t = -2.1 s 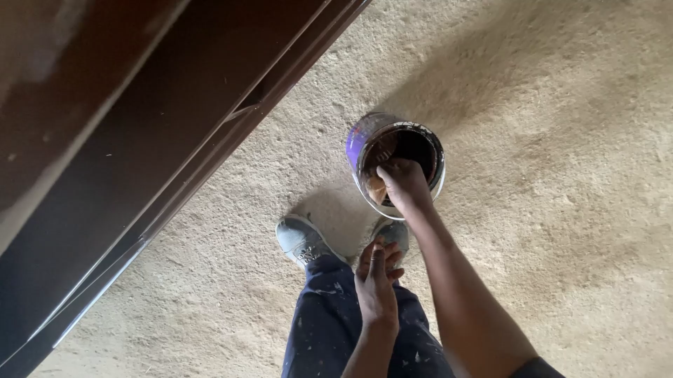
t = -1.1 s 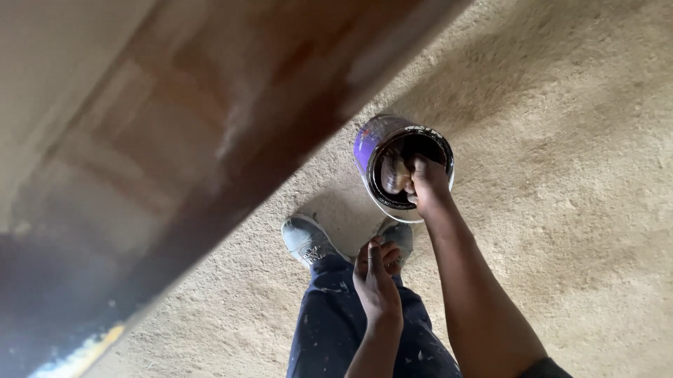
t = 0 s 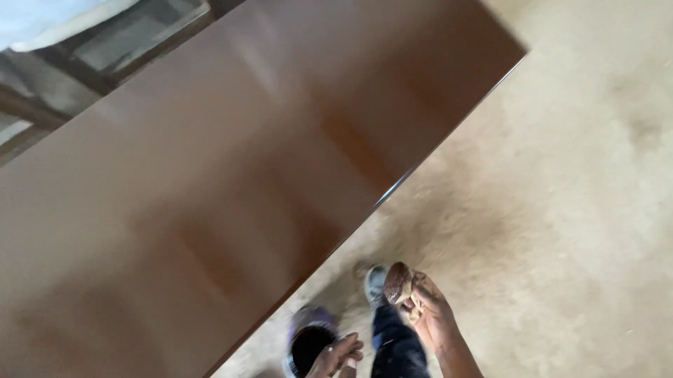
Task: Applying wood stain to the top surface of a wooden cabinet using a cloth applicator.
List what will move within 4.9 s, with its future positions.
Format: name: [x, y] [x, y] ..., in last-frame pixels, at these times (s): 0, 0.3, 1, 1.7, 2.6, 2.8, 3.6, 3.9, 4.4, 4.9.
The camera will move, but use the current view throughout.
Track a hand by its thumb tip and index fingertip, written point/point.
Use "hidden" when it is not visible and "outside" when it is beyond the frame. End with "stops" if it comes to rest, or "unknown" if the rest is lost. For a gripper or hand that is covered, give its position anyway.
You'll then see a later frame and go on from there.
balled beige cloth applicator: [400, 286] [558, 96] [512, 57] [349, 220] outside outside outside outside outside outside
left hand: [350, 360]/[354, 335] [524, 206]/[518, 180] [527, 187]/[522, 169] [375, 348]/[375, 320] outside outside outside outside outside outside
right hand: [415, 288]/[409, 276] [577, 91]/[571, 90] [517, 48]/[509, 45] [351, 213]/[347, 206] outside outside outside outside outside outside

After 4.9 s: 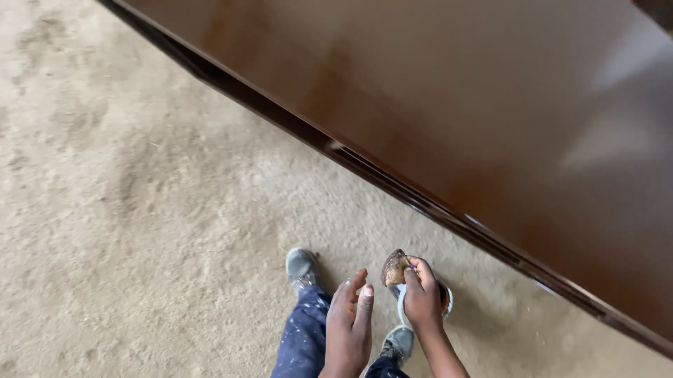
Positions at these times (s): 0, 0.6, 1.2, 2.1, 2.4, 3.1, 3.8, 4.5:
balled beige cloth applicator: [396, 269] [422, 299] [418, 291] [414, 295] [407, 302] [433, 325] outside outside
left hand: [368, 290]/[367, 273] [434, 350]/[424, 338] [434, 347]/[420, 336] [431, 329]/[418, 322] [429, 324]/[417, 319] [435, 322]/[428, 316] outside outside
right hand: [411, 269]/[405, 262] [423, 301]/[426, 291] [425, 292]/[427, 297] [421, 294]/[422, 296] [423, 300]/[418, 297] [444, 329]/[437, 324] outside outside

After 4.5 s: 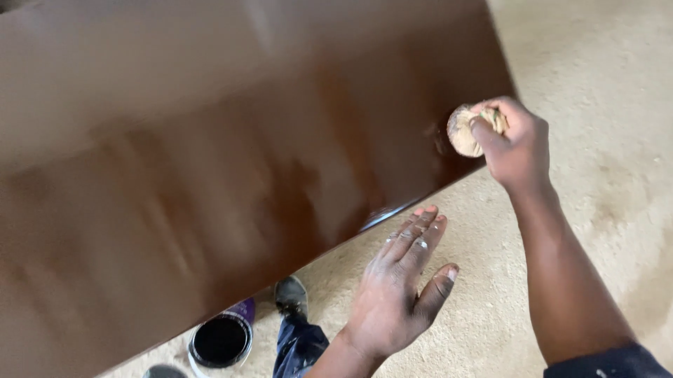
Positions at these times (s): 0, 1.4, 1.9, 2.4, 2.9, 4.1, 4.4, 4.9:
balled beige cloth applicator: [471, 129] outside outside outside outside [239, 303] [245, 314] [234, 334]
left hand: [452, 272]/[440, 220] outside outside outside outside outside outside outside
right hand: [478, 121]/[475, 115] outside outside outside outside [242, 301]/[244, 302] [245, 305]/[248, 308] [225, 328]/[230, 327]

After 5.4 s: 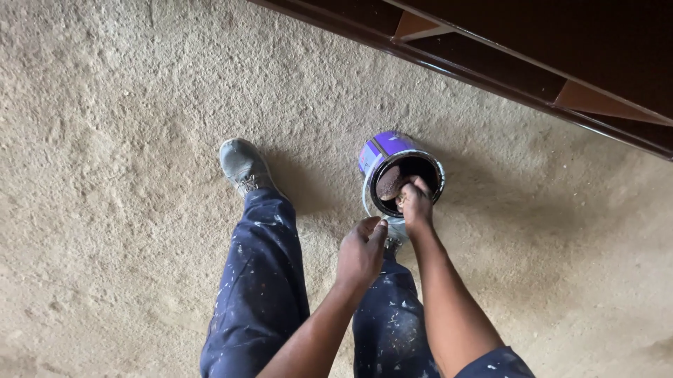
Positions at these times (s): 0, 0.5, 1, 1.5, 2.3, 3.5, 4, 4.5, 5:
balled beige cloth applicator: [392, 185] [386, 203] [394, 203] [476, 250] outside outside hidden hidden hidden
left hand: [384, 222]/[379, 219] [382, 210]/[382, 210] [357, 190]/[359, 190] [453, 236]/[448, 241] outside unknown
right hand: [404, 189]/[401, 186] [403, 186]/[396, 193] [413, 198]/[408, 203] [497, 239]/[482, 233] outside unknown

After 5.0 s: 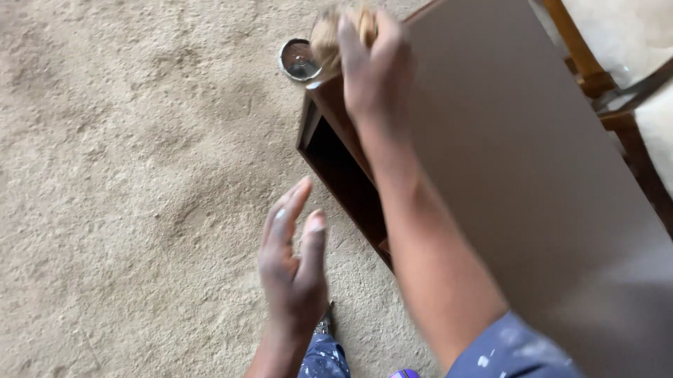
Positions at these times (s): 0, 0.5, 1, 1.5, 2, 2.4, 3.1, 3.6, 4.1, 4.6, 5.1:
balled beige cloth applicator: [334, 37] outside outside outside outside outside outside outside outside outside outside
left hand: [318, 218]/[310, 184] outside/[425, 368] outside outside outside outside outside outside outside stops
right hand: [347, 21]/[362, 48] outside outside outside outside outside outside outside outside outside outside

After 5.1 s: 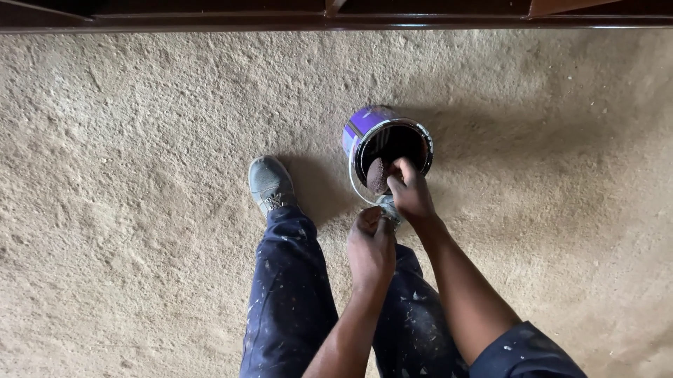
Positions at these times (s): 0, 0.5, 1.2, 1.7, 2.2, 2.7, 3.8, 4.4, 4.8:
balled beige cloth applicator: [380, 176] [391, 175] [384, 200] [618, 184] outside outside hidden hidden hidden
left hand: [384, 219]/[385, 210] [371, 209]/[372, 203] [348, 205]/[350, 196] [627, 275]/[590, 305] unknown
right hand: [391, 178]/[387, 172] [406, 171]/[400, 174] [390, 186]/[388, 196] [643, 191]/[638, 183] outside outside unknown

